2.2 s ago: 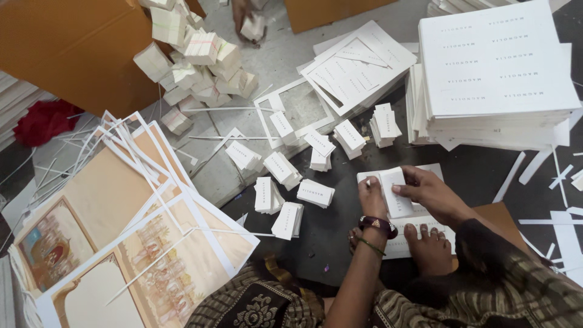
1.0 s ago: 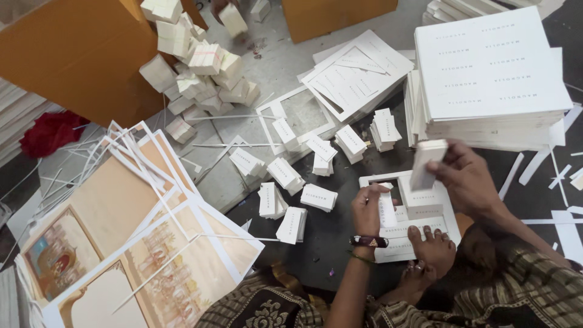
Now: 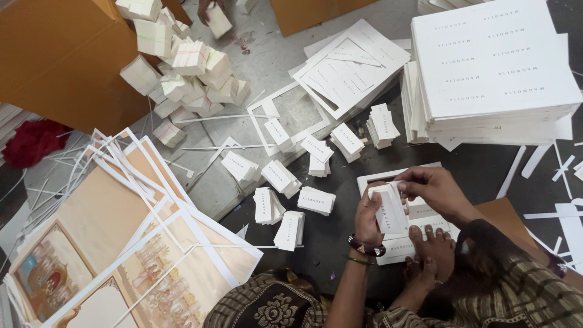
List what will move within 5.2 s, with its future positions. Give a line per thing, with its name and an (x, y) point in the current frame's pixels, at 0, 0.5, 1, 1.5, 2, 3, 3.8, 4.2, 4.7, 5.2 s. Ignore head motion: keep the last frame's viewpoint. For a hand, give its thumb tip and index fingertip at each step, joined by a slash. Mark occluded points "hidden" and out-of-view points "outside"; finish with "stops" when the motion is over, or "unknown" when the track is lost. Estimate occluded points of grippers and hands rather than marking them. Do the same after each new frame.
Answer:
stack of white Magnolia cards: (390, 209) (394, 206) (368, 236) (332, 245) stops
stack of white Magnolia cards: hidden hidden (419, 184) (419, 184) (418, 185) (430, 194) (424, 187) (399, 203) (417, 187) (381, 207)
left hand: (374, 191)/(386, 184) (374, 191)/(385, 181) (374, 218)/(364, 207) (338, 234)/(323, 226) (408, 241)/(401, 223) (431, 196)/(420, 189) (419, 199)/(389, 173) (403, 199)/(398, 196) (379, 191)/(380, 185) (354, 188)/(380, 188)
right hand: (400, 186)/(395, 184) (403, 185)/(399, 180) (468, 189)/(463, 182) (433, 181)/(433, 162) (409, 185)/(414, 171) (402, 177)/(415, 182) (431, 199)/(430, 184) (407, 213)/(409, 206) (422, 186)/(418, 195) (383, 210)/(389, 193)

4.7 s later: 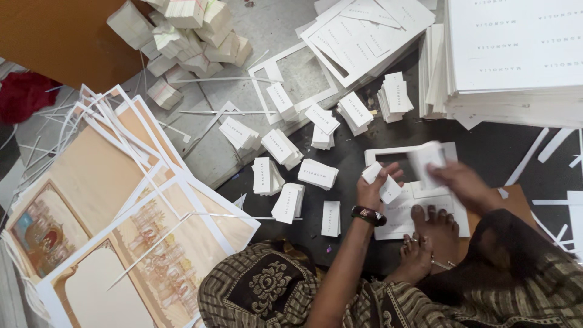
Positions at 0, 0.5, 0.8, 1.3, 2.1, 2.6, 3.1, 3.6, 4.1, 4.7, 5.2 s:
stack of white Magnolia cards: (426, 165) (386, 184) (360, 208) (330, 207) (333, 220) stops
stack of white Magnolia cards: hidden hidden (404, 194) (404, 194) (404, 194) (409, 192) (407, 197) (407, 192) (409, 190) (398, 187) (425, 149)
left hand: (384, 167)/(385, 160) (358, 162)/(385, 163) (378, 195)/(367, 197) (341, 206)/(323, 199) (351, 216)/(317, 193) (381, 175)/(370, 179) (371, 168)/(373, 177) (375, 173)/(375, 177) (374, 175)/(375, 176) (397, 186)/(378, 178) (394, 188)/(377, 181)
right hand: (429, 163)/(424, 173) (386, 186)/(393, 168) (374, 220)/(367, 195) (392, 227)/(387, 220) (405, 195)/(403, 176) (399, 202)/(400, 182) (402, 208)/(400, 195) (403, 199)/(399, 185) (408, 195)/(404, 184) (408, 186)/(401, 178) (427, 156)/(430, 144)

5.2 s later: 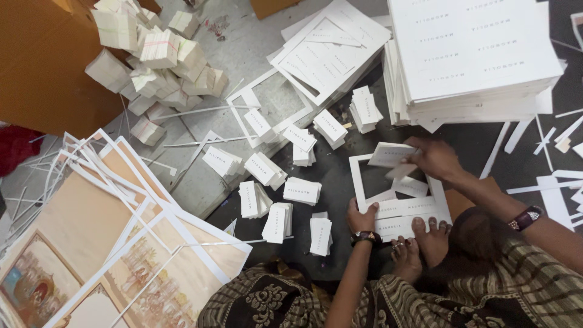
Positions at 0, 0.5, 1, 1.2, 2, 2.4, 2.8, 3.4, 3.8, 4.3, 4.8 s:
stack of white Magnolia cards: (394, 156) (390, 181) (390, 194) (386, 197) (379, 190) (368, 195) (393, 205) (377, 210) (375, 208) (382, 196) (389, 177)
left hand: (379, 194)/(362, 189) (339, 195)/(349, 183) (375, 182)/(365, 180) (375, 184)/(365, 177) (354, 176)/(364, 169) (373, 181)/(370, 175) (404, 194)/(398, 187) (375, 195)/(371, 191) (372, 193)/(370, 190) (370, 184)/(375, 178) (394, 186)/(371, 160)
right hand: (405, 160)/(407, 148) (396, 179)/(392, 173) (397, 196)/(394, 193) (396, 200)/(389, 197) (395, 191)/(390, 194) (396, 189)/(390, 196) (402, 173)/(396, 174) (409, 192)/(415, 177) (406, 179)/(414, 172) (383, 195)/(390, 170) (390, 190)/(385, 158)

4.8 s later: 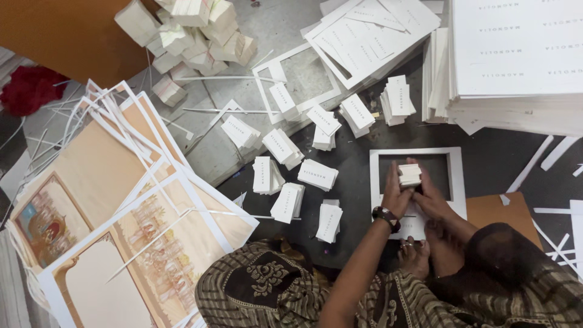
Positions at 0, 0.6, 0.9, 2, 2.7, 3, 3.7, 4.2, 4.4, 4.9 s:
stack of white Magnolia cards: (410, 176) (366, 206) (329, 216) stops
stack of white Magnolia cards: hidden hidden (403, 198) (394, 204) (398, 202) (428, 192) (426, 212) (418, 203) (397, 224) (396, 224)
left hand: (411, 185)/(392, 155) (377, 202)/(366, 191) (336, 204)/(330, 201) (385, 200)/(376, 195) (382, 198)/(374, 198) (390, 213)/(374, 211) (390, 216)/(375, 212) (385, 213)/(376, 210) stops
right hand: (406, 189)/(408, 155) (381, 208)/(375, 198) (342, 213)/(346, 196) (398, 219)/(397, 195) (404, 205)/(399, 194) (422, 195)/(421, 181) (425, 219)/(420, 200) (417, 213)/(409, 196) (398, 237)/(395, 216) (397, 234)/(397, 216)

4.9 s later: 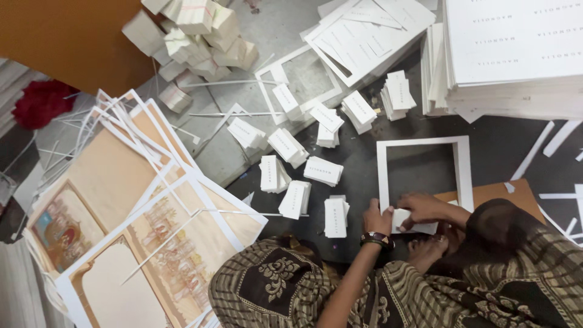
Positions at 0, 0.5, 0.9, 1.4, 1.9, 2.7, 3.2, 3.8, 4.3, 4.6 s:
stack of white die-cut sheets (card frame): (425, 185) (433, 179) (423, 180) (417, 180) (408, 187) outside outside hidden hidden hidden
stack of white Magnolia cards: (402, 220) (408, 210) (412, 189) (403, 183) (439, 177) (428, 167) (430, 179) (386, 135) (377, 158) (385, 162)
left hand: (391, 206)/(381, 204) (400, 182)/(388, 185) (399, 176)/(392, 181) (391, 185)/(384, 181) (380, 198)/(374, 195) outside/(538, 92) (411, 191)/(397, 174) (391, 181)/(384, 171) (401, 168)/(397, 163) (397, 194)/(395, 188)
right hand: (404, 230)/(402, 212) (399, 217)/(395, 202) (408, 194)/(414, 180) (402, 195)/(407, 176) (440, 179)/(439, 169) (445, 184)/(459, 170) (431, 189)/(430, 178) (391, 133)/(380, 130) (378, 156)/(371, 155) (388, 158)/(390, 151)

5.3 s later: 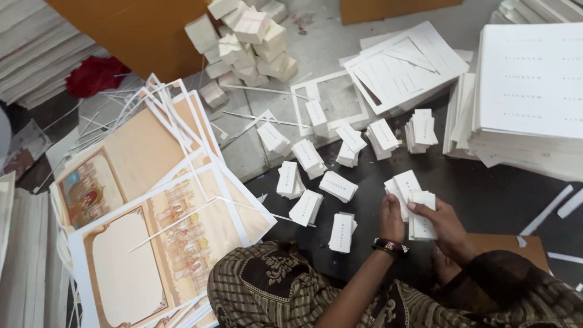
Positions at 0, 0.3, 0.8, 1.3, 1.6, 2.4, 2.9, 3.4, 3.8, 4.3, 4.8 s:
stack of white Magnolia cards: (342, 232) (342, 232) (342, 232) (342, 232) (342, 232) (342, 232) (344, 231) (352, 229) (351, 232) (359, 236) (365, 231)
stack of white Magnolia cards: (412, 205) (405, 218) (413, 224) (409, 215) (408, 216) (411, 214) (411, 212) (406, 199) stops
left hand: (391, 195)/(400, 194) (400, 199)/(395, 195) (397, 203)/(413, 202) (414, 224)/(388, 193) (417, 232)/(388, 199) (413, 228)/(393, 202) (357, 236)/(344, 217) (353, 219)/(342, 218) (352, 222)/(346, 226) (355, 229)/(362, 224) (345, 234)/(345, 222)
right hand: (414, 206)/(409, 202) (406, 222)/(403, 218) (412, 210)/(415, 198) (406, 225)/(408, 195) (401, 224)/(410, 192) (410, 229)/(409, 200) (410, 220)/(412, 198) (404, 197)/(414, 189) (357, 245)/(356, 231) (360, 242)/(358, 235) (374, 257)/(370, 207)

